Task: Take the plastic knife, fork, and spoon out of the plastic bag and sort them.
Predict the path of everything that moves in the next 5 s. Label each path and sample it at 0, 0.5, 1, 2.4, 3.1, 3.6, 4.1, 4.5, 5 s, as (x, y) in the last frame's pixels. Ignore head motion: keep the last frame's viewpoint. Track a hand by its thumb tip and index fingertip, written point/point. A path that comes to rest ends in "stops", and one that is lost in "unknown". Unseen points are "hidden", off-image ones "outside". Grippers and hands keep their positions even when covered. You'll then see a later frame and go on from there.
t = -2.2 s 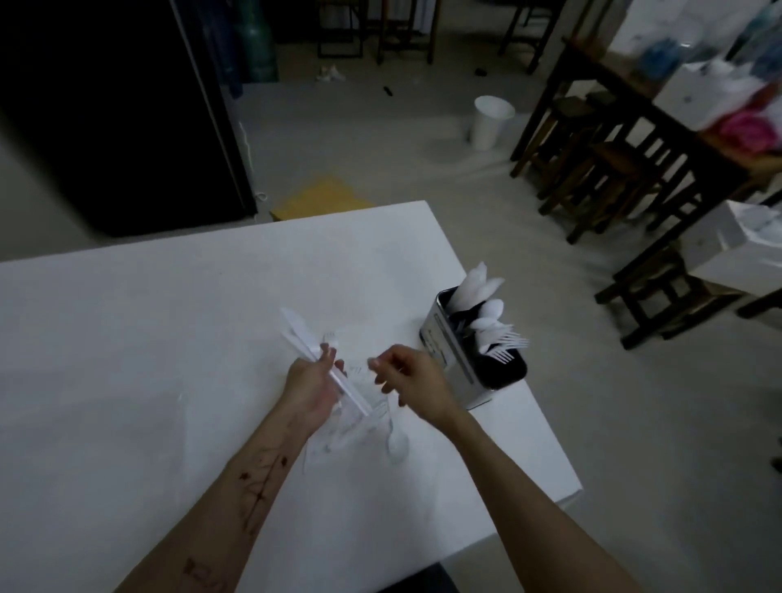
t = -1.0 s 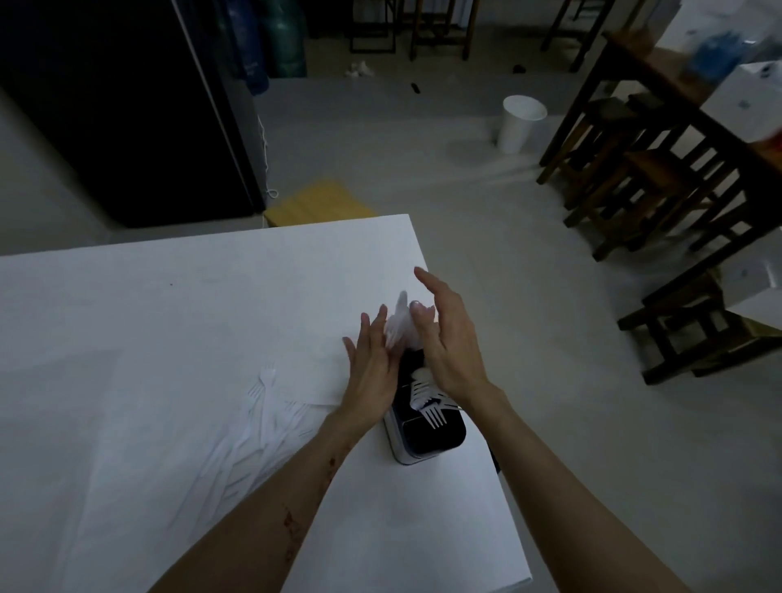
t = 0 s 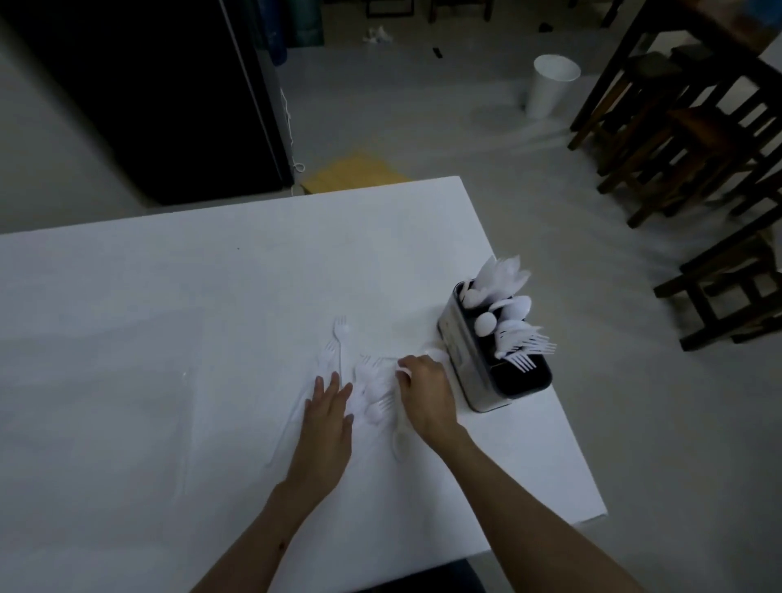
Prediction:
left hand: (350, 409)/(350, 381) (321, 443)/(325, 422) (317, 445)/(324, 420) (335, 453)/(337, 447) (335, 465)/(324, 460) (320, 465)/(311, 475) (313, 470)/(303, 478) (319, 469)/(308, 476) (319, 435)/(326, 430)
right hand: (403, 371)/(401, 366) (383, 392)/(380, 372) (402, 365)/(392, 359) (422, 392)/(410, 401) (409, 459)/(385, 428) (383, 379)/(400, 386) (396, 372)/(414, 375) (378, 382)/(400, 383) (357, 368)/(364, 373)

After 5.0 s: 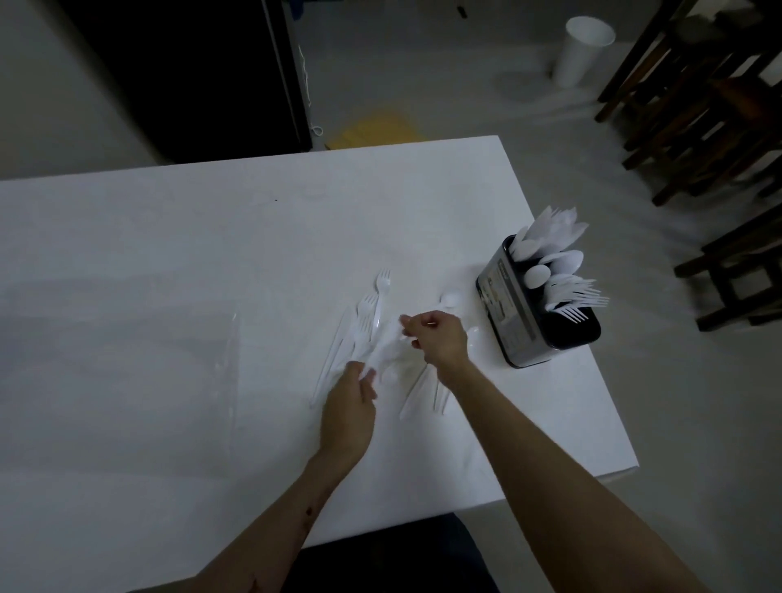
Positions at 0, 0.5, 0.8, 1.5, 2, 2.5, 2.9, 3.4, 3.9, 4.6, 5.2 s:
bunch of white plastic knives: (332, 357) (315, 357) (313, 361) (294, 364) (287, 367) (273, 368) (292, 355) (259, 361) (269, 363) (295, 354) (406, 235)
left hand: (366, 380)/(373, 376) (315, 388)/(322, 386) (321, 385)/(323, 372) (304, 384)/(308, 376) (296, 385)/(303, 381) (286, 386)/(293, 383) (303, 374)/(311, 371) (282, 379)/(286, 374) (285, 393)/(293, 380) (311, 380)/(315, 374) (426, 258)/(432, 253)
right hand: (403, 319)/(408, 325) (391, 412)/(373, 383) (423, 410)/(402, 384) (369, 409)/(350, 373) (352, 344)/(364, 334) (350, 331)/(354, 339) (330, 326)/(334, 333) (327, 364)/(340, 365) (316, 345)/(335, 354) (320, 355)/(332, 360) (489, 252)/(487, 240)

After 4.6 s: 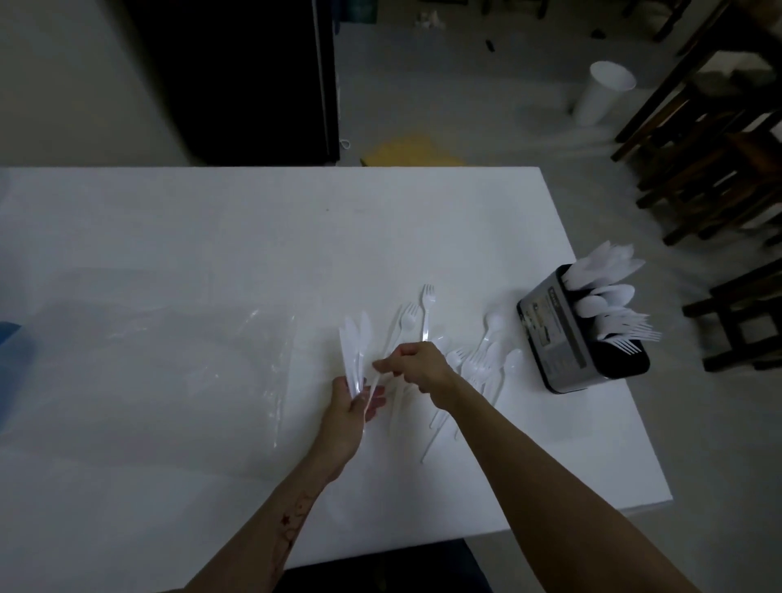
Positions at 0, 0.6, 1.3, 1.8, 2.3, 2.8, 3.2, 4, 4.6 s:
bunch of white plastic knives: (356, 361) (472, 258) (591, 245) (604, 265) stops
bunch of white plastic spoons: hidden hidden hidden hidden hidden hidden (472, 359) (449, 385) (450, 372)
left hand: (364, 388)/(366, 382) (491, 279)/(498, 275) (584, 256)/(603, 264) (619, 282)/(595, 260) (497, 324)/(488, 296) (426, 399)/(435, 387) (472, 362)/(465, 359) (452, 369)/(454, 363) (461, 373)/(459, 364)
right hand: (376, 364)/(386, 370) (550, 279)/(549, 267) (636, 227)/(614, 223) (618, 251)/(609, 220) (569, 271)/(557, 246) (502, 386)/(511, 393) (479, 383)/(479, 387) (524, 355)/(525, 362) (493, 320)/(499, 331)

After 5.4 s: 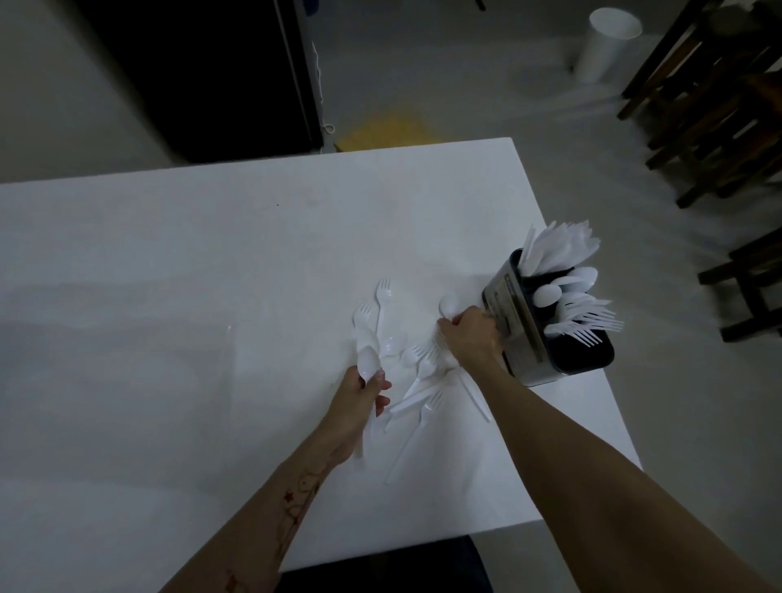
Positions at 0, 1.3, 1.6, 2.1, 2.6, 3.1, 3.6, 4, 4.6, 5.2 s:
bunch of white plastic spoons: (369, 391) (319, 376) (331, 359) (386, 373) (408, 304) (493, 272) (524, 245) (557, 269) (561, 278) (564, 285)
white plastic spoon: (447, 320) (388, 351) (407, 325) (398, 368) hidden hidden hidden hidden hidden hidden
left hand: (380, 372)/(382, 374) (324, 385)/(327, 370) (338, 364)/(342, 354) (403, 363)/(405, 358) (427, 306)/(425, 285) (513, 266)/(511, 264) (552, 269)/(553, 279) (557, 278)/(570, 295) (533, 320)/(520, 286) (362, 377)/(356, 372)
right hand: (441, 319)/(457, 328) (411, 329)/(416, 329) (431, 290)/(436, 294) (406, 320)/(416, 325) (516, 285)/(513, 283) (588, 275)/(579, 268) (601, 244)/(586, 221) (596, 244)/(596, 205) (559, 271)/(544, 262) (431, 360)/(431, 355)

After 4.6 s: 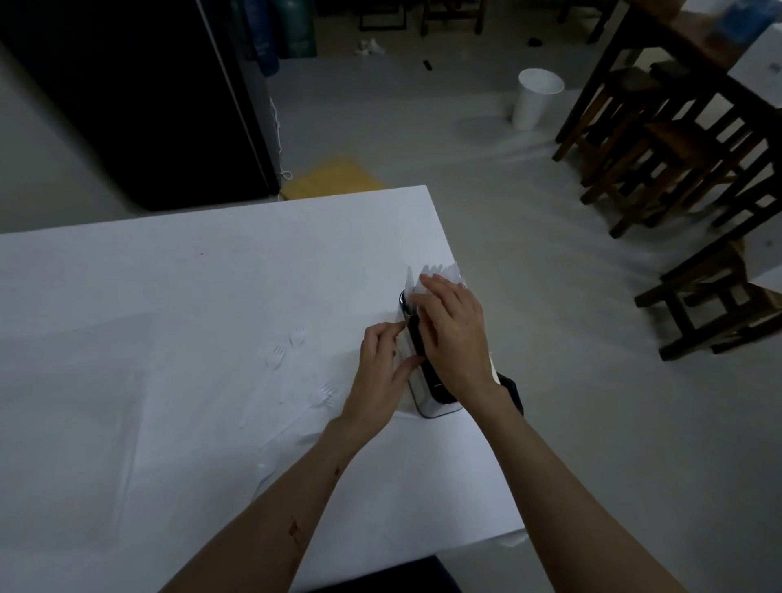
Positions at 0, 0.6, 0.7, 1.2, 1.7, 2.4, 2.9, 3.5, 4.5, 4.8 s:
bunch of white plastic forks: hidden hidden hidden (248, 451) (258, 448) (276, 450) (288, 444) (261, 438) (241, 447) (249, 438)
left hand: (415, 354)/(404, 324) (259, 419)/(256, 414) (259, 447)/(240, 451) (241, 476)/(231, 481) (265, 461)/(268, 458) (280, 445)/(285, 445) (297, 444)/(307, 441) (266, 445)/(276, 447) (248, 455)/(255, 456) (256, 441)/(262, 439)
right hand: (426, 309)/(417, 301) (326, 398)/(327, 393) (327, 415)/(336, 420) (315, 455)/(336, 461) (301, 446)/(309, 452) (334, 397)/(346, 399) (317, 411)/(322, 413) (348, 432)/(346, 423) (330, 404)/(351, 404) (295, 412)/(309, 412)

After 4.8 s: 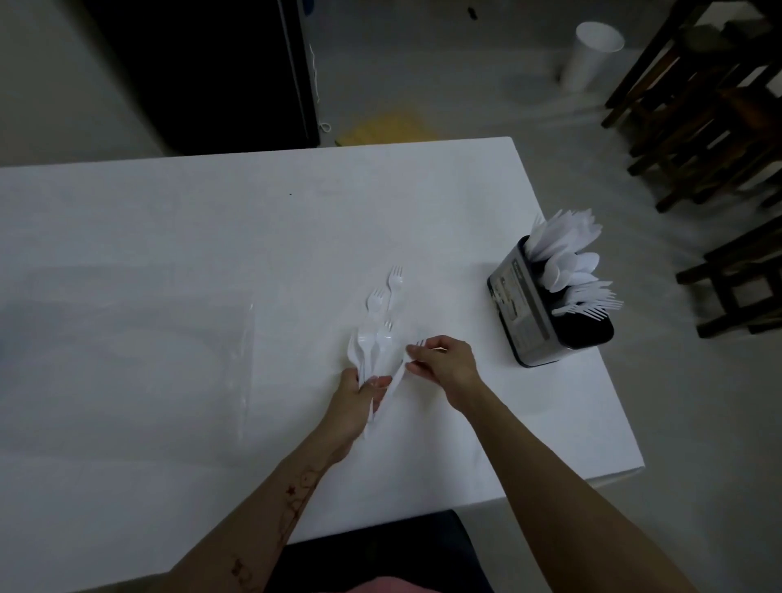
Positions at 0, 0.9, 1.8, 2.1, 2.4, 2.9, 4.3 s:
bunch of white plastic forks: (365, 373) (337, 351) (324, 343) (320, 349) (317, 360) (351, 347) (527, 268)
white plastic fork: (392, 296) (392, 296) (353, 356) (339, 362) hidden hidden hidden
white plastic fork: (373, 313) (373, 313) (373, 313) (373, 313) (375, 299) (383, 347) hidden
left hand: (375, 376)/(375, 375) (340, 366)/(344, 358) (341, 351)/(345, 344) (335, 354)/(338, 347) (327, 367)/(329, 358) (359, 354)/(362, 346) (549, 264)/(552, 255)
right hand: (408, 351)/(417, 353) (365, 334)/(369, 342) (362, 356)/(360, 359) (356, 328)/(371, 332) (363, 297)/(391, 295) (392, 325)/(393, 329) (569, 308)/(578, 298)

